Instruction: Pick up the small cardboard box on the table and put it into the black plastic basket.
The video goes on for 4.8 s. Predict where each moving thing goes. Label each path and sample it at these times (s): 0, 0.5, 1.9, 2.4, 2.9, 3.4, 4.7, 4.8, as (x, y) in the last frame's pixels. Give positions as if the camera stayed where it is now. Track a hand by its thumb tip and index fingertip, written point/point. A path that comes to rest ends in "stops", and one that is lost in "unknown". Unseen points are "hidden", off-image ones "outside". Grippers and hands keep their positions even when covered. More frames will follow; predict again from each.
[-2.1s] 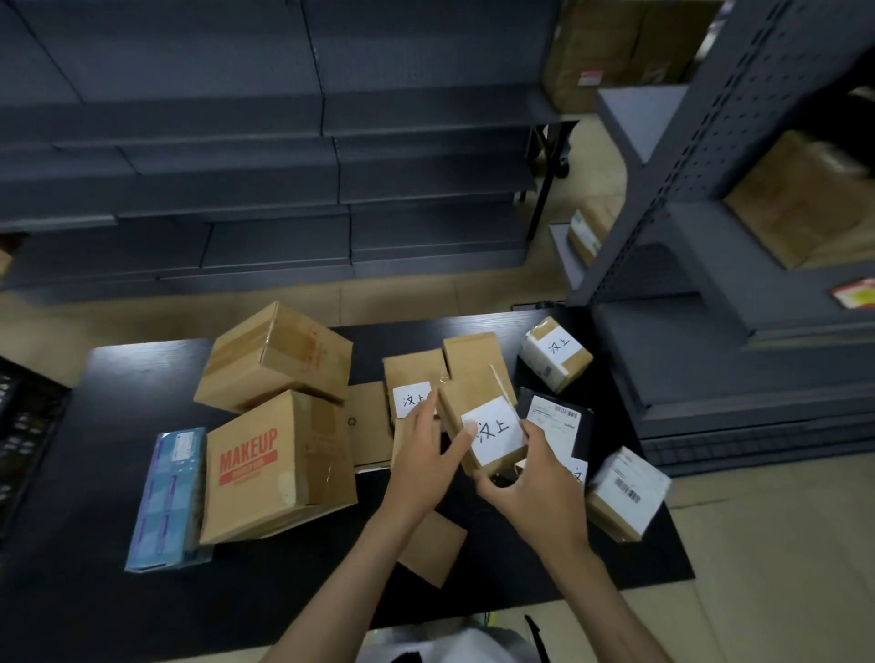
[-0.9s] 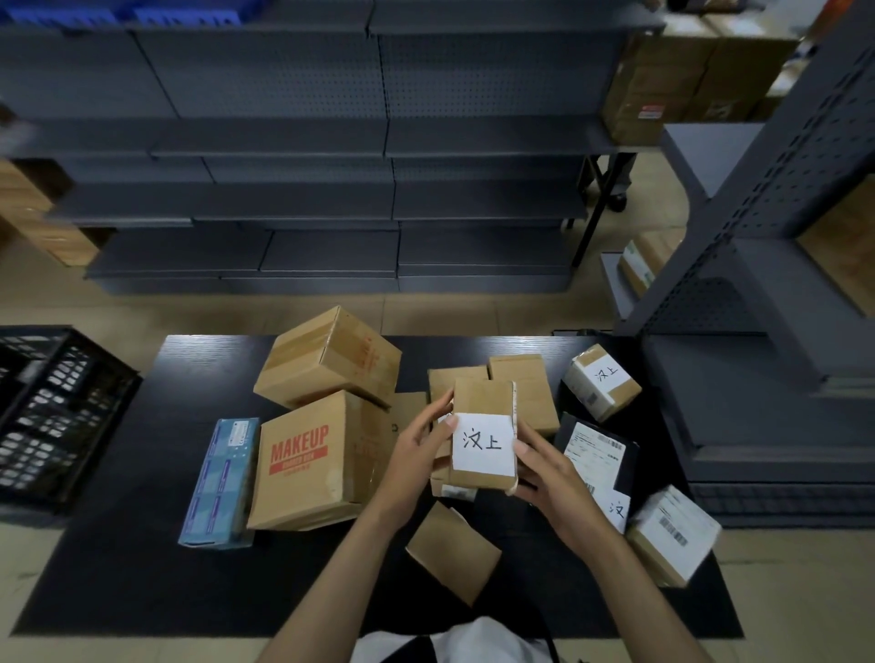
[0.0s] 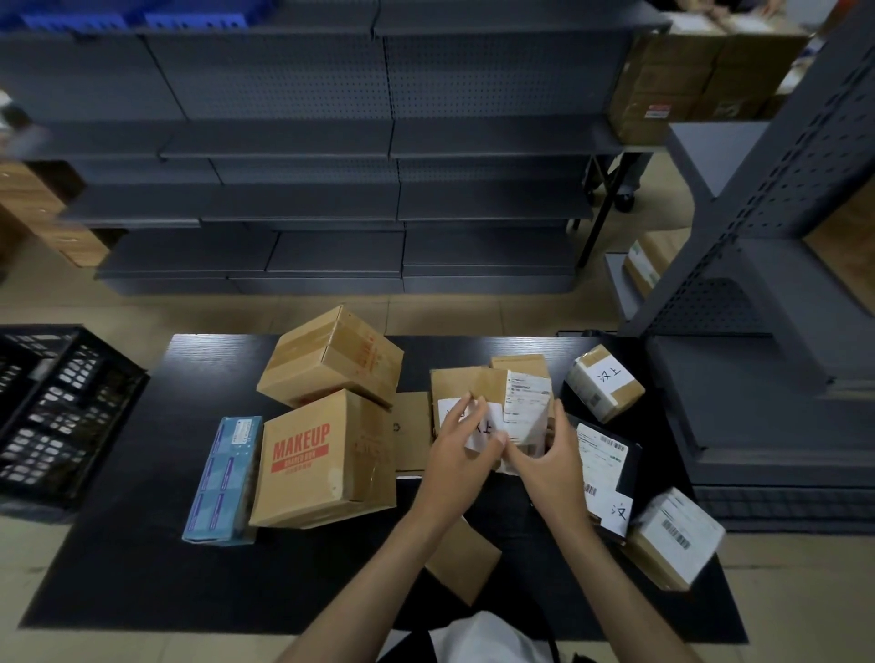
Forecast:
small cardboard box with overhanging white shipping label: (509, 414) (491, 416) (480, 417) (477, 432) (464, 455) (456, 474) (406, 533) (368, 557)
left hand: (499, 431)/(483, 396) (477, 423)/(462, 383) (448, 435)/(446, 411) (447, 436)/(445, 414) (435, 441)/(439, 423) (433, 480)/(431, 443) (398, 573)/(367, 522) (361, 598)/(328, 548)
right hand: (494, 433)/(549, 391) (503, 442)/(521, 406) (509, 441)/(513, 429) (510, 430)/(514, 425) (503, 443)/(502, 450) (485, 494)/(488, 490) (450, 530)/(446, 515) (412, 545)/(410, 533)

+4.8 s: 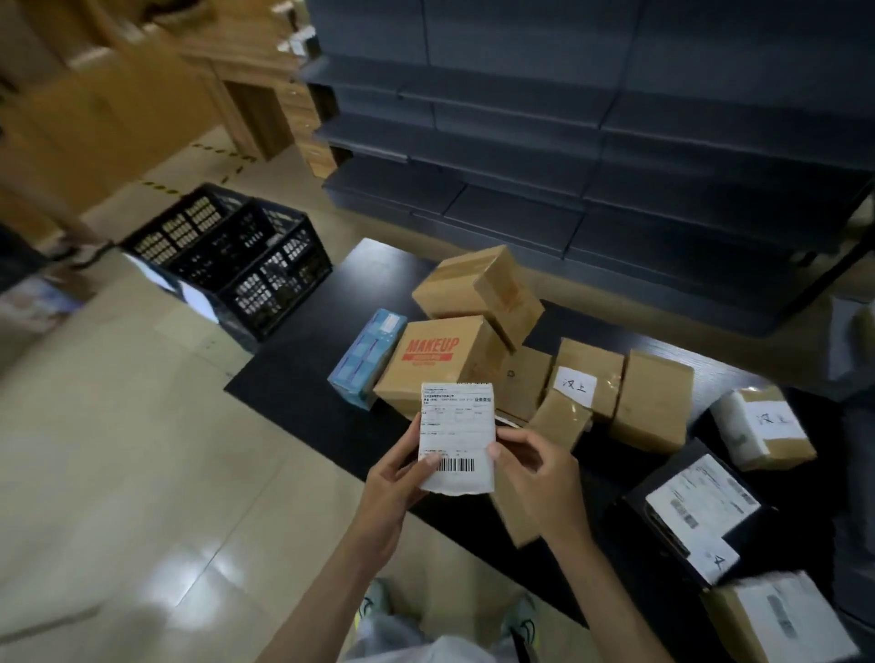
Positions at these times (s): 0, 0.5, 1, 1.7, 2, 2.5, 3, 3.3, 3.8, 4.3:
small cardboard box with overhanging white shipping label: (457, 437) (200, 453) (35, 452) outside outside (42, 198) (105, 172) (140, 183) (199, 229) (224, 255)
left hand: (442, 461)/(429, 416) (196, 474)/(188, 441) (35, 475)/(23, 457) outside outside (36, 209)/(37, 204) (95, 178)/(102, 177) (131, 185)/(143, 184) (193, 232)/(199, 229) (217, 257)/(226, 254)
right hand: (495, 449)/(497, 438) (277, 433)/(282, 420) (156, 402)/(168, 387) (93, 286)/(100, 281) (68, 249)/(78, 245) (100, 196)/(111, 196) (128, 171)/(140, 173) (146, 183)/(156, 184) (190, 223)/(207, 220) (195, 236)/(212, 222)

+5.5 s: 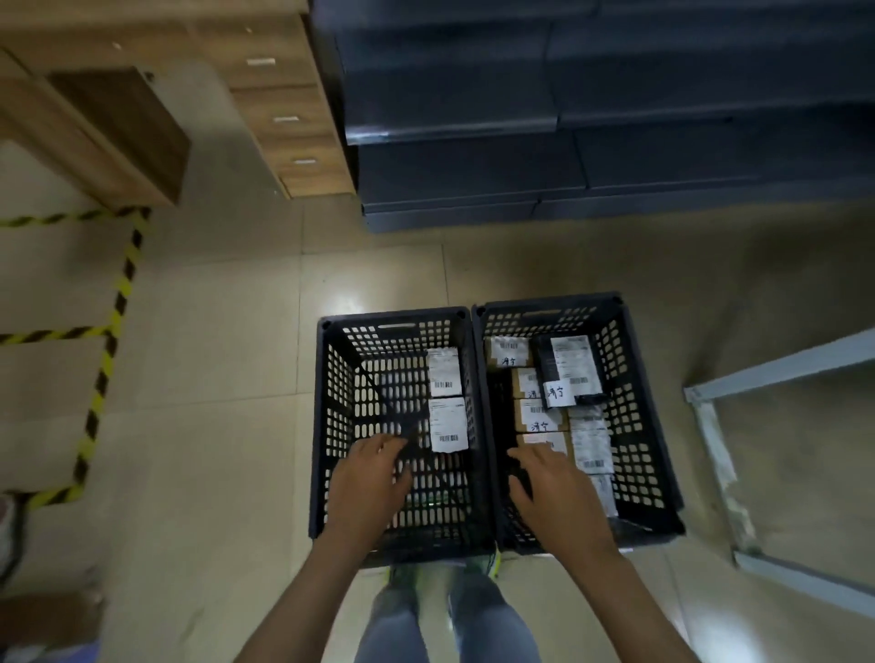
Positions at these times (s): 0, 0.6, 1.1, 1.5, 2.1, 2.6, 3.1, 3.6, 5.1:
left hand: (403, 478)/(401, 451) (446, 608)/(457, 576) outside outside outside outside outside outside outside
right hand: (516, 483)/(514, 457) outside outside outside outside outside outside outside outside

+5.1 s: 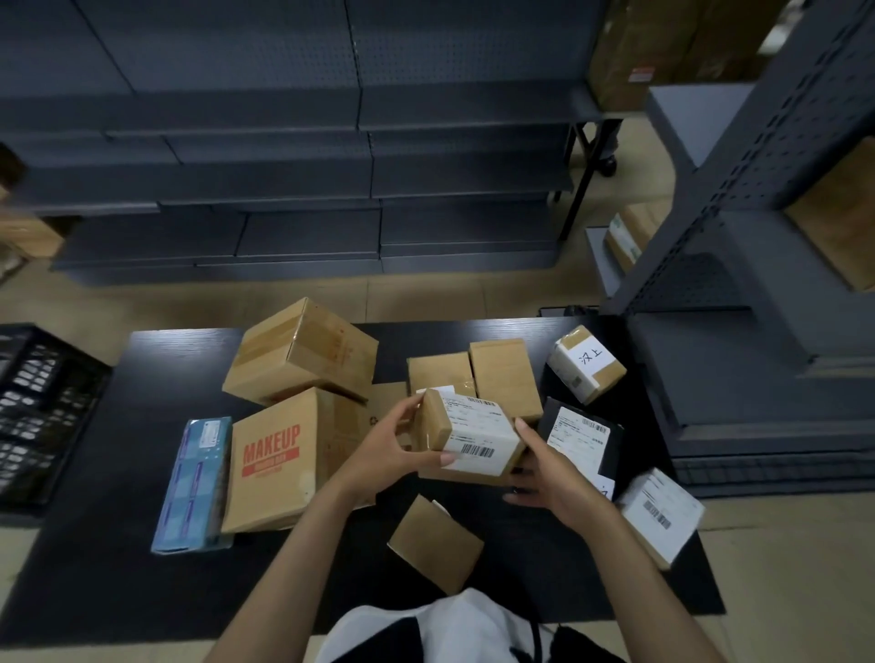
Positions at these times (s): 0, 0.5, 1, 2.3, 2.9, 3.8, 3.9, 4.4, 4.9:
left hand: (454, 460)/(428, 395) (427, 421)/(418, 400) (414, 438)/(415, 402) (420, 428)/(409, 391) (417, 417)/(416, 398) (417, 419)/(422, 412) (417, 421)/(422, 417) (423, 425)/(423, 395) (439, 473)/(415, 388)
right hand: (515, 422)/(498, 435) (501, 426)/(495, 430) (486, 445)/(497, 431) (484, 437)/(500, 389) (495, 436)/(498, 412) (475, 463)/(499, 398) (469, 466)/(495, 391) (491, 478)/(508, 402) (483, 480)/(504, 397)

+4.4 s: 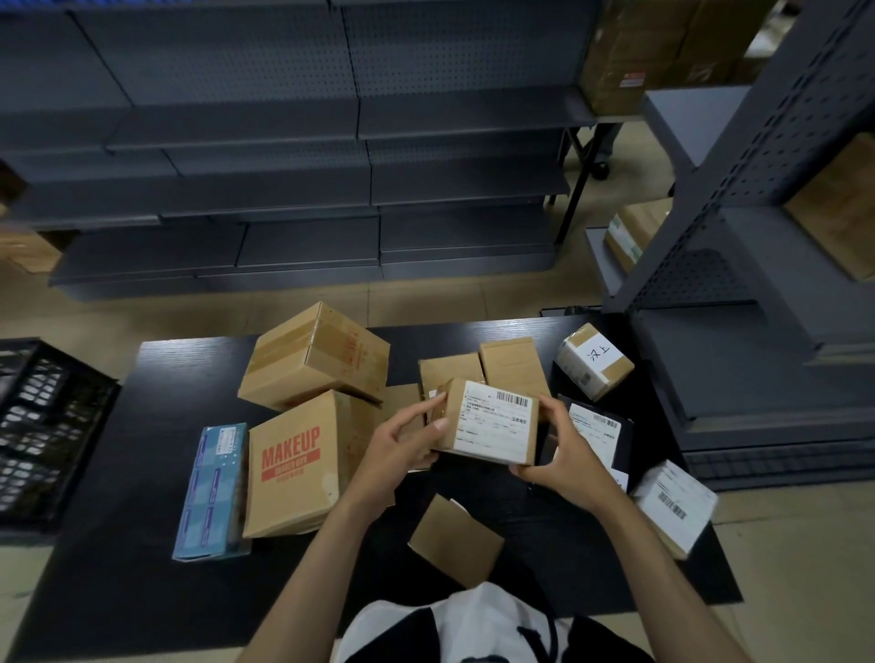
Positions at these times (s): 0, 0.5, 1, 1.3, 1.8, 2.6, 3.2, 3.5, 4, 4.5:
small cardboard box with wraparound barcode label: (487, 422) (483, 430) (476, 436) (478, 425) (492, 431) (471, 456) (476, 406) (452, 412) (469, 416) (479, 445)
left hand: (446, 421)/(444, 392) (463, 468)/(436, 386) (473, 445)/(433, 387) (467, 426)/(434, 379) (458, 477)/(447, 391) (445, 471)/(464, 397) (459, 418)/(443, 388) (462, 428)/(417, 386) (477, 442)/(456, 392) (470, 477)/(467, 411)
right hand: (512, 472)/(526, 398) (505, 474)/(522, 392) (484, 487)/(493, 386) (488, 468)/(498, 391) (511, 485)/(522, 407) (489, 442)/(488, 418) (500, 432)/(506, 411) (487, 425)/(508, 392) (498, 410)/(501, 399) (509, 408)/(511, 408)

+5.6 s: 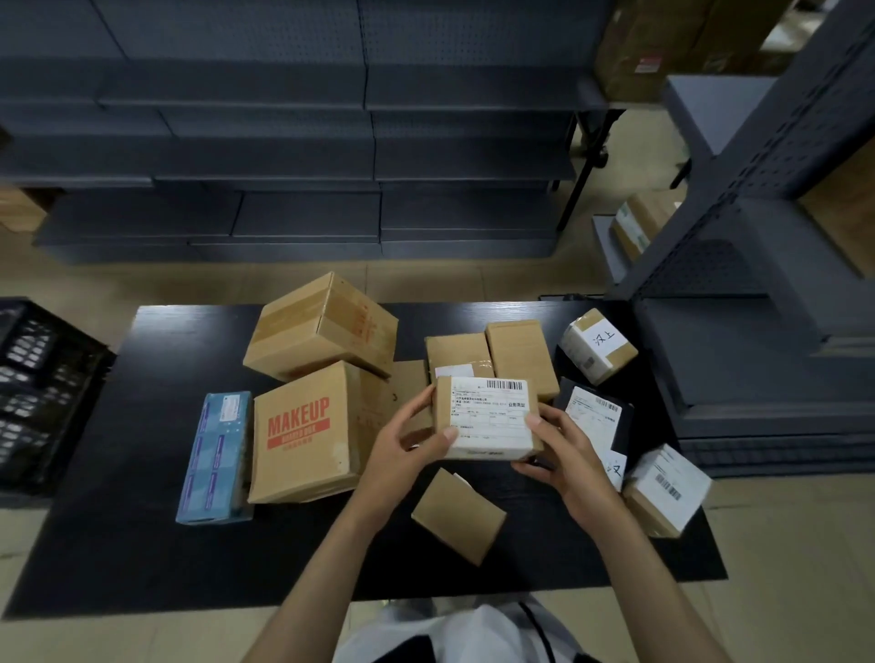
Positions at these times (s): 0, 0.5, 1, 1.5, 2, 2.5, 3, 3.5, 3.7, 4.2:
small cardboard box with wraparound barcode label: (487, 418) (385, 493) outside outside outside outside outside outside outside outside
left hand: (456, 432)/(436, 384) (356, 531)/(315, 492) outside outside outside outside outside outside outside outside
right hand: (529, 420)/(525, 408) (463, 440)/(462, 423) (175, 618)/(177, 582) outside outside outside outside outside outside outside

